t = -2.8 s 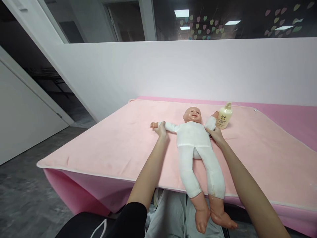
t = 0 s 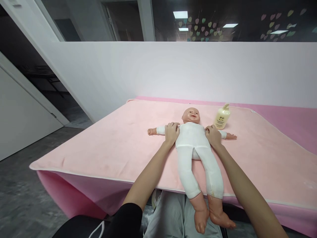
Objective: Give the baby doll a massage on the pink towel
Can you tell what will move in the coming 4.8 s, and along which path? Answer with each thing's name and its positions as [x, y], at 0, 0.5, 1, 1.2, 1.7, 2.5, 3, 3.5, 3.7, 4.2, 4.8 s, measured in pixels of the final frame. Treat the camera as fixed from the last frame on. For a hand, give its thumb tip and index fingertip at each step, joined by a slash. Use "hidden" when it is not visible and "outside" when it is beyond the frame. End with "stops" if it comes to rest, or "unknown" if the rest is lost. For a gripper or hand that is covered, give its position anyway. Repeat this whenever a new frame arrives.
left hand: [177, 128]/[180, 125] [177, 128]/[180, 127] [177, 128]/[180, 127] [177, 128]/[180, 127] [177, 128]/[180, 127] [207, 209]/[211, 189] [200, 214]/[203, 217] [189, 162]/[196, 144] [194, 180]/[199, 159] [188, 159]/[188, 147] [187, 176]/[186, 158]
right hand: [208, 130]/[205, 130] [208, 130]/[205, 130] [208, 131]/[205, 131] [208, 131]/[205, 131] [208, 130]/[206, 131] [215, 128]/[222, 125] [218, 127]/[228, 129] [201, 132]/[196, 125] [209, 128]/[210, 118] [208, 129]/[207, 119] [223, 127]/[229, 120]

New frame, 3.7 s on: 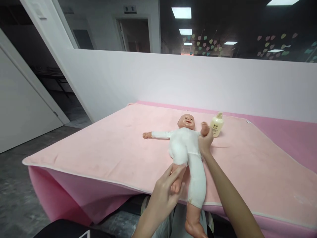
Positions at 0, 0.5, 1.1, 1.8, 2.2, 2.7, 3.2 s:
left hand: [180, 185]/[186, 164] [176, 164]/[178, 152] [173, 181]/[175, 163] [173, 170]/[175, 154] [171, 197]/[177, 175] [181, 168]/[184, 152] [174, 174]/[177, 157]
right hand: [202, 135]/[203, 125] [200, 136]/[200, 126] [216, 135]/[222, 129] [202, 137]/[202, 128] [212, 134]/[217, 128] [199, 137]/[198, 128] [196, 139]/[193, 132]

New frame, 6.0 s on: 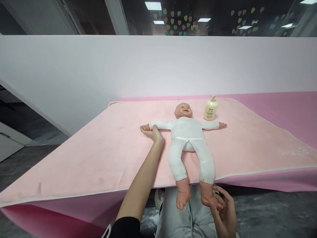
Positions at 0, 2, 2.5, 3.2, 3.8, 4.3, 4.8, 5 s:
left hand: [154, 125]/[138, 125] [165, 120]/[160, 115] [180, 128]/[180, 118] [174, 125]/[173, 118] [175, 125]/[174, 119] [176, 128]/[176, 120] [179, 128]/[179, 119] [174, 124]/[172, 116]
right hand: [212, 199]/[217, 188] [217, 184]/[223, 178] [195, 142]/[196, 130] [209, 161]/[216, 147] [208, 166]/[211, 150] [212, 168]/[215, 152] [202, 151]/[202, 137] [219, 183]/[218, 164]

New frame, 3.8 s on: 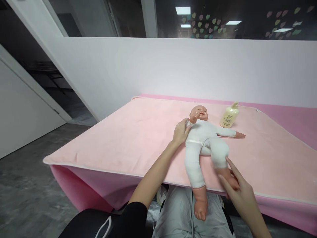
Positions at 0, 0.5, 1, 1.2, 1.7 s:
left hand: [191, 126]/[190, 120] [191, 128]/[192, 120] [194, 129]/[195, 121] [190, 124]/[188, 116] [195, 131]/[196, 123]
right hand: [221, 174]/[225, 158] [225, 178]/[230, 161] [215, 157]/[218, 142] [231, 195]/[232, 175] [217, 145]/[218, 133]

